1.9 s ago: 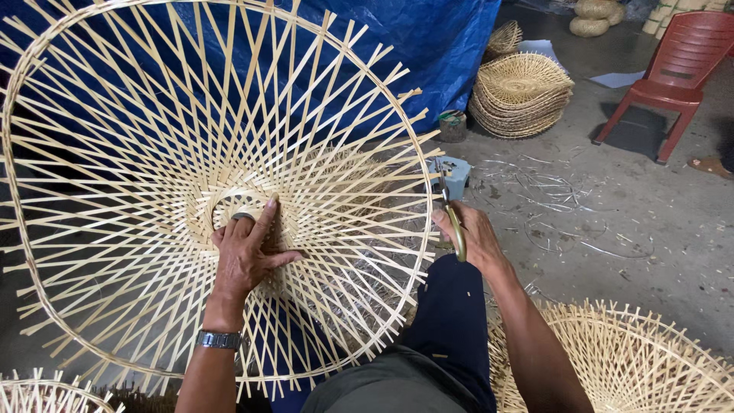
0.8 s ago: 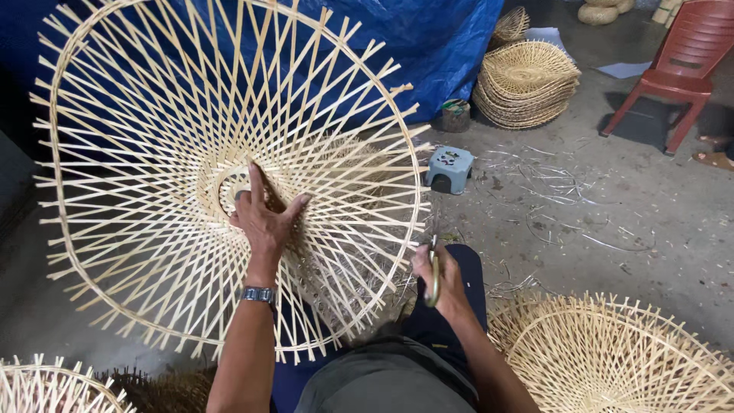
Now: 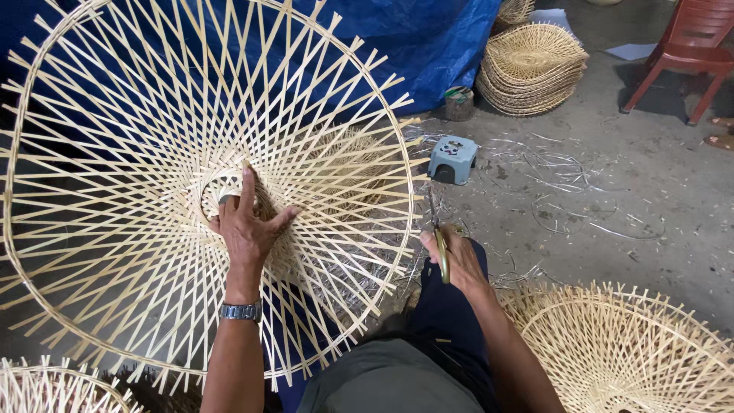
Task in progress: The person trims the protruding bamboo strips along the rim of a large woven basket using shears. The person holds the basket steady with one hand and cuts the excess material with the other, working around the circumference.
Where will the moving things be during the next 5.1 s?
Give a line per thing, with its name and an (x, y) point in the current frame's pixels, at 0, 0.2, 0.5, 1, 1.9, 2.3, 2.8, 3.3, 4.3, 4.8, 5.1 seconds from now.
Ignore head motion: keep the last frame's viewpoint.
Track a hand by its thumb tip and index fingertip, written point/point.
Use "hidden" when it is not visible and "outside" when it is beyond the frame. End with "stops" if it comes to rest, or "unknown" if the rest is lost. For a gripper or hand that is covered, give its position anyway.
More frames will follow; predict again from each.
brass-handled metal shears: (438, 232) (436, 224) (438, 222) (432, 214) (436, 209) (433, 206) (431, 210) (434, 206) (443, 210) (471, 184) (481, 165)
left hand: (299, 213)/(250, 170) (298, 213)/(247, 172) (297, 216)/(246, 175) (300, 217)/(251, 175) (298, 222)/(251, 176) (298, 224)/(251, 177) (293, 223)/(246, 179) (288, 224)/(242, 172) (291, 225)/(250, 173) (294, 226)/(254, 174) (299, 226)/(260, 174)
right hand: (425, 232)/(433, 244) (425, 226)/(432, 240) (426, 222)/(432, 238) (418, 214)/(427, 231) (423, 211)/(430, 226) (418, 206)/(428, 223) (421, 215)/(428, 232) (418, 207)/(428, 218) (428, 210)/(441, 219) (450, 185)/(447, 197) (449, 172)/(453, 164)

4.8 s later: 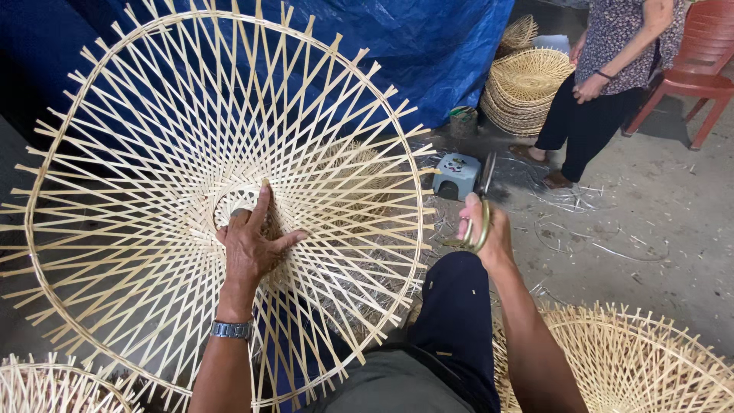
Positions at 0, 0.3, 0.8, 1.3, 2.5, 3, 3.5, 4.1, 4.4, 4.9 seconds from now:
large woven bamboo basket: (237, 206) (242, 205) (241, 207) (236, 208) (232, 206) (243, 201) (248, 197) (252, 190) stops
brass-handled metal shears: (482, 202) (492, 184) (486, 177) (471, 202) (461, 244) (456, 220) (457, 212) stops
left hand: (307, 239)/(269, 188) (311, 240)/(275, 188) (311, 241)/(276, 191) (307, 239)/(269, 189) (303, 238)/(264, 187) (312, 240)/(277, 187) (315, 237)/(282, 184) (317, 231)/(290, 176) stops
right hand: (461, 203)/(458, 215) (460, 190)/(465, 182) (457, 184)/(460, 177) (451, 206)/(457, 208) (448, 241)/(444, 248) (441, 220)/(448, 228) (442, 213)/(448, 226) (452, 214)/(457, 227) (447, 209)/(454, 223) (449, 215)/(456, 233)

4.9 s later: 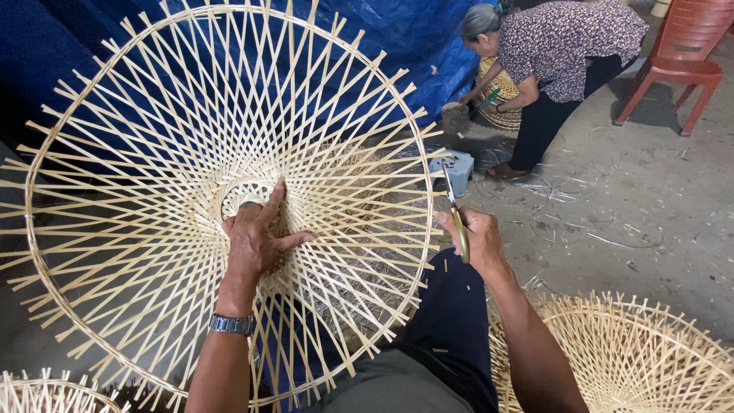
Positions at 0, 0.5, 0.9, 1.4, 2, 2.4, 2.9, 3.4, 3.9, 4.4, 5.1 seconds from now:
brass-handled metal shears: (455, 211) (452, 207) (453, 207) (447, 228) (446, 236) (445, 229) (442, 237) (444, 234) (459, 237) (452, 218) (453, 215)
right hand: (442, 216)/(450, 234) (440, 211)/(445, 220) (438, 210)/(445, 224) (424, 233)/(424, 239) (432, 236)/(438, 243) (431, 230)/(434, 237) (429, 239)/(434, 253) (431, 236)/(436, 254) (447, 234)/(449, 250) (439, 216)/(444, 232) (438, 217)/(452, 232)

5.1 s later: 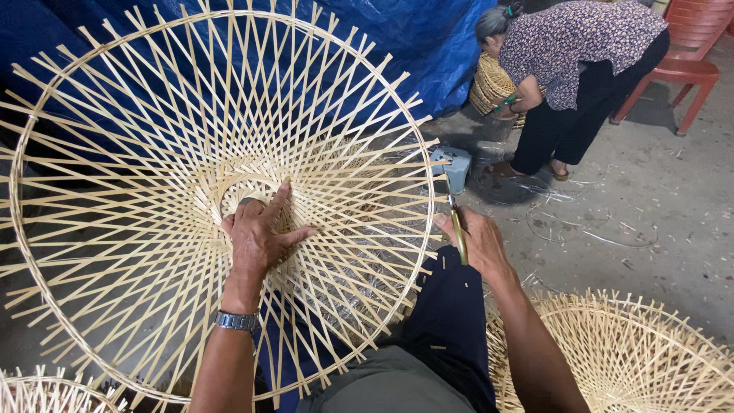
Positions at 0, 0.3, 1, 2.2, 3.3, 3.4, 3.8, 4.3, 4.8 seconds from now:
large woven bamboo basket: (247, 200) (244, 201) (244, 202) (247, 200) (249, 204) (252, 206) (263, 206) (242, 170) (241, 185)
brass-handled metal shears: (455, 216) (454, 219) (457, 223) (464, 206) (457, 225) (451, 234) (452, 243) (460, 248) (447, 222)
left hand: (314, 235)/(286, 188) (312, 235)/(284, 188) (312, 236)/(283, 190) (314, 237)/(290, 186) (314, 242)/(295, 193) (316, 244)/(297, 194) (331, 226)/(288, 186) (316, 206)/(277, 157) (317, 221)/(281, 171)
right hand: (440, 217)/(453, 233) (441, 223)/(451, 239) (444, 223)/(448, 234) (449, 210)/(455, 222) (443, 224)/(442, 233) (433, 236)/(432, 239) (431, 246)/(430, 247) (449, 248)/(448, 251) (433, 221)/(440, 228)

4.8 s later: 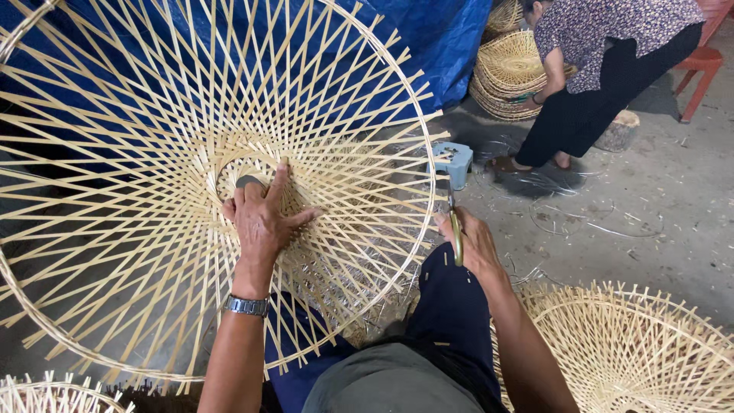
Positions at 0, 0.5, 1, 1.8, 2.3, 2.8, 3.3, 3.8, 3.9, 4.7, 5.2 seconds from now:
large woven bamboo basket: (244, 178) (244, 178) (246, 180) (243, 182) (245, 186) (245, 187) (245, 186) (245, 190) (247, 191) (248, 195) (255, 201)
brass-handled metal shears: (454, 216) (454, 213) (460, 213) (455, 207) (458, 206) (457, 202) (457, 204) (459, 206) (459, 203) (454, 228) (476, 244)
left hand: (321, 215)/(285, 164) (322, 216)/(285, 166) (321, 221)/(287, 170) (320, 221)/(285, 171) (317, 228)/(287, 177) (318, 229)/(287, 179) (317, 229)/(286, 178) (316, 235)/(289, 183) (317, 235)/(289, 184) (312, 240)/(286, 192) (334, 226)/(280, 184)
right hand: (440, 215)/(446, 222) (440, 212)/(445, 231) (448, 213)/(451, 227) (442, 209)/(450, 230) (446, 208)/(451, 225) (443, 203)/(447, 219) (441, 207)/(451, 226) (447, 205)/(456, 220) (445, 203)/(454, 219) (436, 230)/(438, 230) (463, 241)/(461, 248)

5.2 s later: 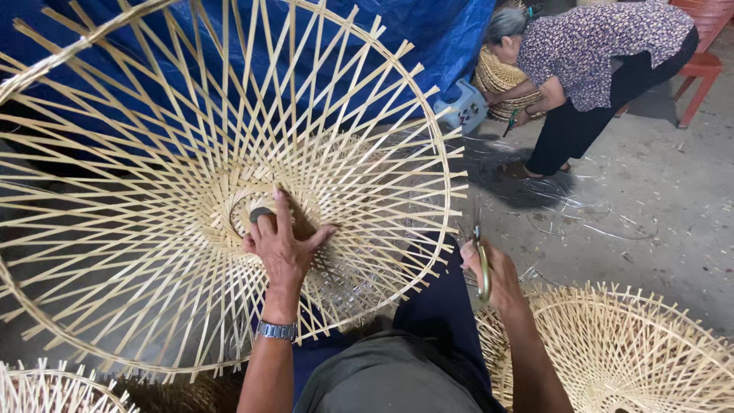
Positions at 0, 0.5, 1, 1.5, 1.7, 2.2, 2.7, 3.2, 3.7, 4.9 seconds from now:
large woven bamboo basket: (255, 209) (252, 212) (251, 214) (254, 213) (257, 214) (261, 216) (258, 217) (241, 193) (249, 199) (253, 200)
brass-handled metal shears: (479, 248) (465, 231) (465, 229) (465, 230) (467, 232) (471, 222) (469, 215) (484, 228) (472, 215) (471, 213)
left hand: (335, 232)/(279, 191) (330, 234)/(272, 195) (328, 234)/(272, 197) (331, 235)/(274, 198) (332, 235)/(277, 198) (334, 239)/(282, 201) (334, 239)/(280, 201) (320, 225)/(272, 177) (325, 236)/(279, 186) (323, 244)/(283, 191)
right hand: (466, 246)/(464, 252) (450, 231)/(460, 239) (449, 230)/(459, 240) (450, 230)/(459, 247) (452, 234)/(459, 250) (456, 222)/(465, 234) (454, 217)/(464, 234) (471, 231)/(471, 237) (460, 214)/(461, 224) (459, 213)/(461, 223)

